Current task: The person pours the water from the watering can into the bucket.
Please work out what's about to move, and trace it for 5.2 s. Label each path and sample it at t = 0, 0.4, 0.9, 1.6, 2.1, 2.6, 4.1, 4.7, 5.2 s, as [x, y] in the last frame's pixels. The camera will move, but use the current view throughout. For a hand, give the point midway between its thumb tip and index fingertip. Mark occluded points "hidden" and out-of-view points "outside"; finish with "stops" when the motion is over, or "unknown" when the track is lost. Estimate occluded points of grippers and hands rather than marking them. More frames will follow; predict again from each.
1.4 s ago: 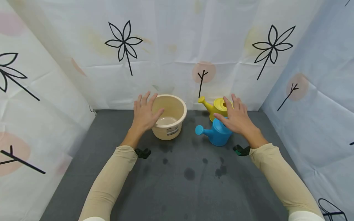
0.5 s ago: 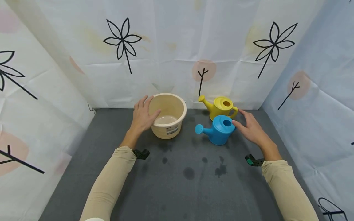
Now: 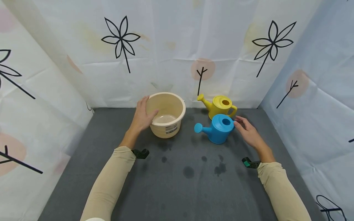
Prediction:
blue watering can: [220, 130] [220, 130] [220, 130] [218, 130] [221, 128] [223, 122] [209, 112] [203, 112] [202, 112]
right hand: [236, 119] [235, 120] [232, 122] [231, 124] [236, 121] [239, 116] [225, 100] [217, 101] [214, 100]

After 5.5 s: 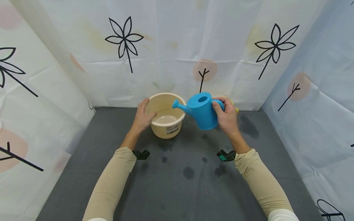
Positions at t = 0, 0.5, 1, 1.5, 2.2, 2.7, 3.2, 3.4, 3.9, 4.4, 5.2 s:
right hand: [214, 100] [213, 101] [212, 99] [212, 97] [209, 94] [208, 94] [207, 94] [207, 93] [206, 92] [205, 91] [203, 90]

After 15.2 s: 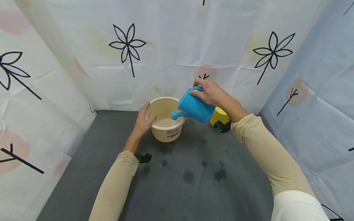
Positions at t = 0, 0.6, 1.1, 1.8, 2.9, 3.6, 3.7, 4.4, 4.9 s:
blue watering can: [196, 106] [196, 106] [195, 106] [194, 106] [193, 105] [190, 104] stops
right hand: [192, 91] [192, 91] [191, 91] [190, 91] [187, 89] [181, 89] [181, 89] [178, 89] [176, 88]

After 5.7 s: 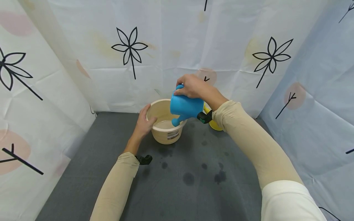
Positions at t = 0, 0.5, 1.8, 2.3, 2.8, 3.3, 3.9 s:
blue watering can: [187, 105] [190, 106] [199, 114] [201, 117] [202, 120] [203, 123] [208, 122]
right hand: [175, 92] [180, 91] [201, 99] [207, 104] [212, 109] [215, 113] [223, 116]

